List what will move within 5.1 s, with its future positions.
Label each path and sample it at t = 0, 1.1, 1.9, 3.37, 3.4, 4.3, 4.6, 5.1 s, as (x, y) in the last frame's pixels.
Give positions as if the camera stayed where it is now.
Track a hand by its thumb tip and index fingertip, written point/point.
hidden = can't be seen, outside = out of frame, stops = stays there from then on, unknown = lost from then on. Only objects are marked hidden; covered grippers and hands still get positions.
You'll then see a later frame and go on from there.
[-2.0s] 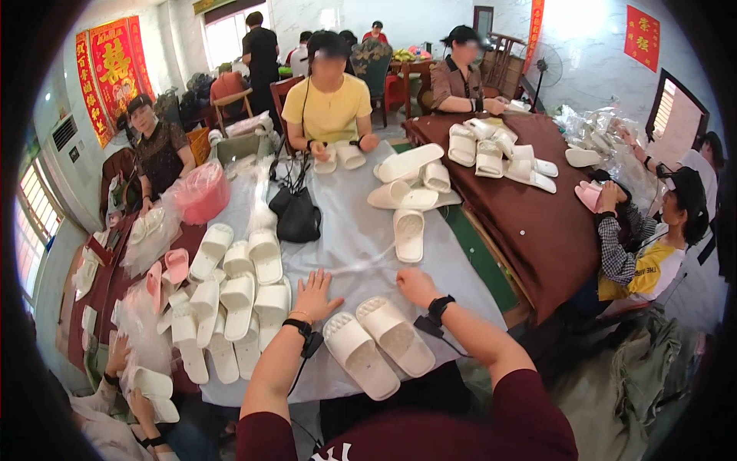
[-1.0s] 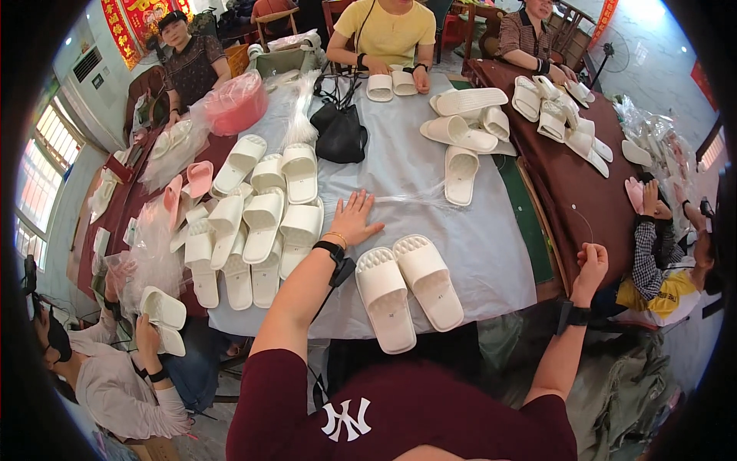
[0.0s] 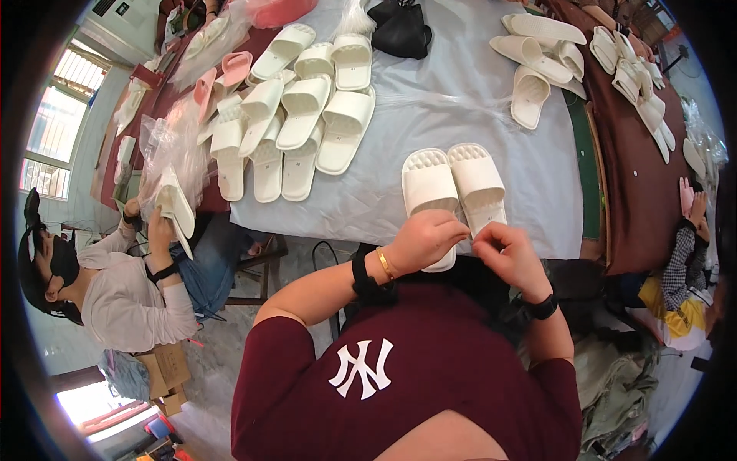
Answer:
white slipper: (428, 196) (428, 196) (426, 208) (432, 220) stops
left hand: (463, 238)/(467, 229) (397, 181)/(402, 181) (417, 164)/(410, 166) (470, 153)/(469, 150) (470, 153)/(470, 150) (467, 155)/(470, 155) (458, 147)/(462, 139) (458, 149)/(459, 143)
right hand: (479, 248)/(480, 245) (453, 243)/(458, 248) (431, 211)/(435, 218) (479, 204)/(481, 204) (479, 203)/(481, 202) (477, 206)/(475, 202) stops

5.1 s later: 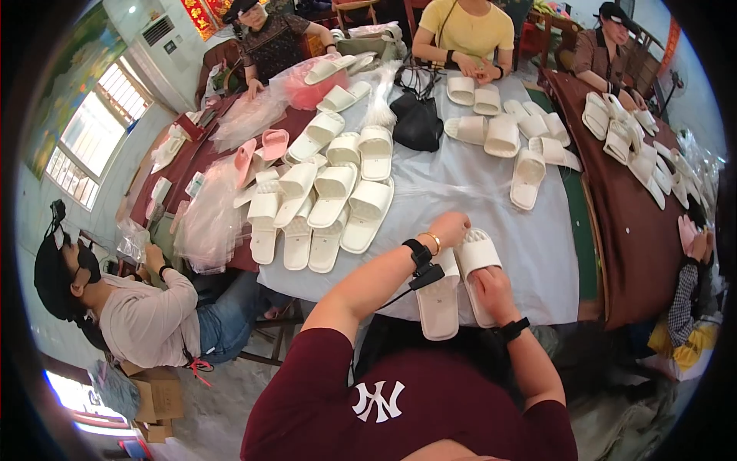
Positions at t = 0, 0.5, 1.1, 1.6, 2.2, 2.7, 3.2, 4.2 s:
left hand: (464, 231)/(466, 226) (464, 232)/(466, 231) (478, 238)/(481, 238) (455, 214)/(456, 213) (458, 232)/(459, 229) (449, 228)/(448, 216) (451, 233)/(450, 223) (451, 231)/(454, 223)
right hand: (477, 280)/(476, 277) (480, 276)/(478, 274) (485, 279)/(482, 275) (502, 266)/(500, 259) (471, 233)/(470, 230) (479, 224)/(478, 225) (523, 233)/(519, 227) (469, 230)/(467, 226)

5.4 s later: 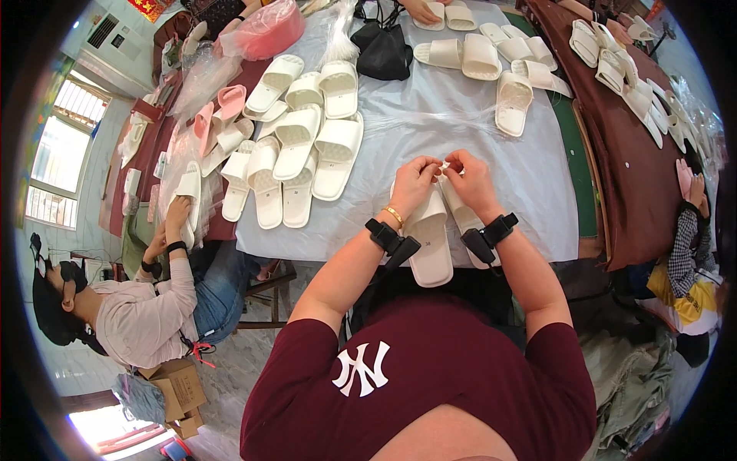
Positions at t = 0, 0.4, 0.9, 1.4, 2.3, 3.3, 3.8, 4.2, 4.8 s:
white slipper: (430, 234) (430, 234) (430, 234) (426, 217) (310, 124) (322, 109) stops
white slipper: (461, 213) (461, 213) (461, 213) (468, 210) (263, 92) hidden hidden hidden hidden
white slipper: (512, 104) (512, 104) (512, 104) (512, 104) (512, 104) (523, 107) (558, 118) (622, 120) (432, 183)
white slipper: (540, 77) (540, 77) (540, 77) (540, 77) (540, 77) (540, 77) (540, 77) (590, 150) (489, 200)
left hand: (435, 165)/(440, 164) (440, 167)/(443, 169) (443, 177)/(444, 171) (446, 238)/(439, 215) (282, 121)/(276, 91) (435, 152)/(418, 121) (433, 152)/(415, 122) (436, 152)/(418, 122) (399, 163)/(413, 150)
right hand: (449, 169)/(449, 160) (450, 169)/(450, 158) (451, 168)/(452, 156) (488, 173)/(487, 171) (513, 161)/(509, 159) (533, 131)/(528, 135) (581, 154)/(576, 151) (626, 172)/(619, 158) (459, 230)/(449, 209)

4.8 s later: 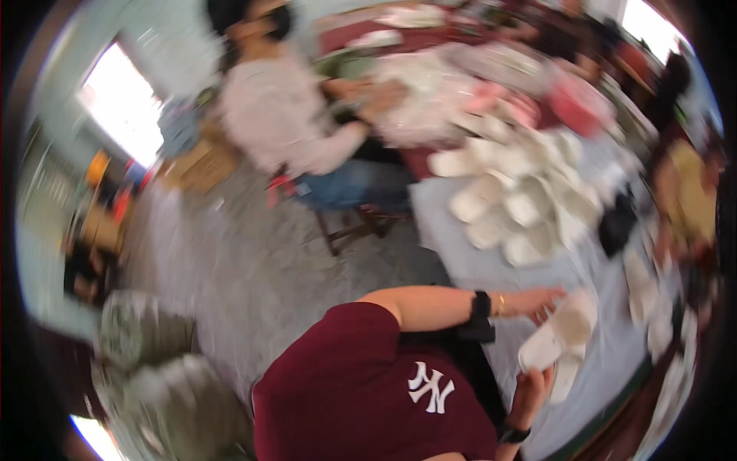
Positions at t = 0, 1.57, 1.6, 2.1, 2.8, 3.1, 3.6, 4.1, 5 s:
white slipper: (560, 330) (524, 318) (524, 318) (527, 326) stops
white slipper: (565, 375) (552, 350) (553, 351) (545, 357) stops
thin clear plastic tie: hidden hidden hidden hidden hidden (663, 383) hidden hidden (524, 357)
left hand: (560, 295)/(567, 297) (506, 317)/(520, 290) (506, 318)/(520, 291) (517, 305)/(531, 293) (571, 302)/(586, 276) unknown
right hand: (533, 368)/(542, 351) (564, 352)/(564, 357) (565, 354)/(564, 360) (580, 360)/(584, 355) (631, 323)/(629, 323) unknown

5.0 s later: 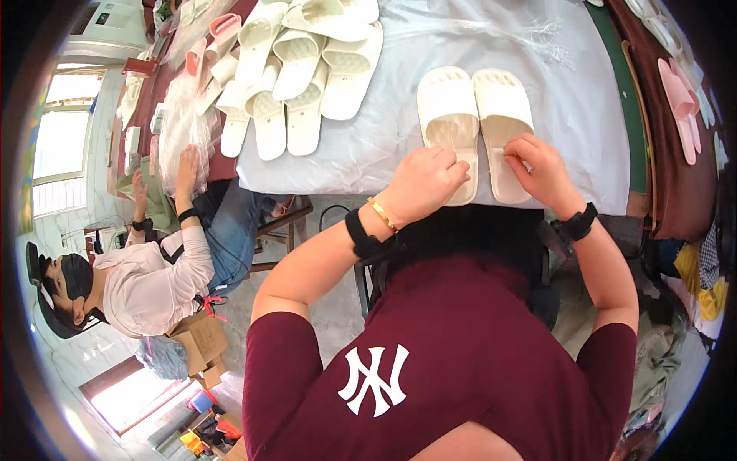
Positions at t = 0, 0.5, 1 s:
left hand: (462, 183)/(464, 172) (408, 111)/(403, 102) (417, 84)/(413, 87)
right hand: (513, 160)/(512, 156) (541, 121)/(539, 106) (524, 81)/(526, 73)

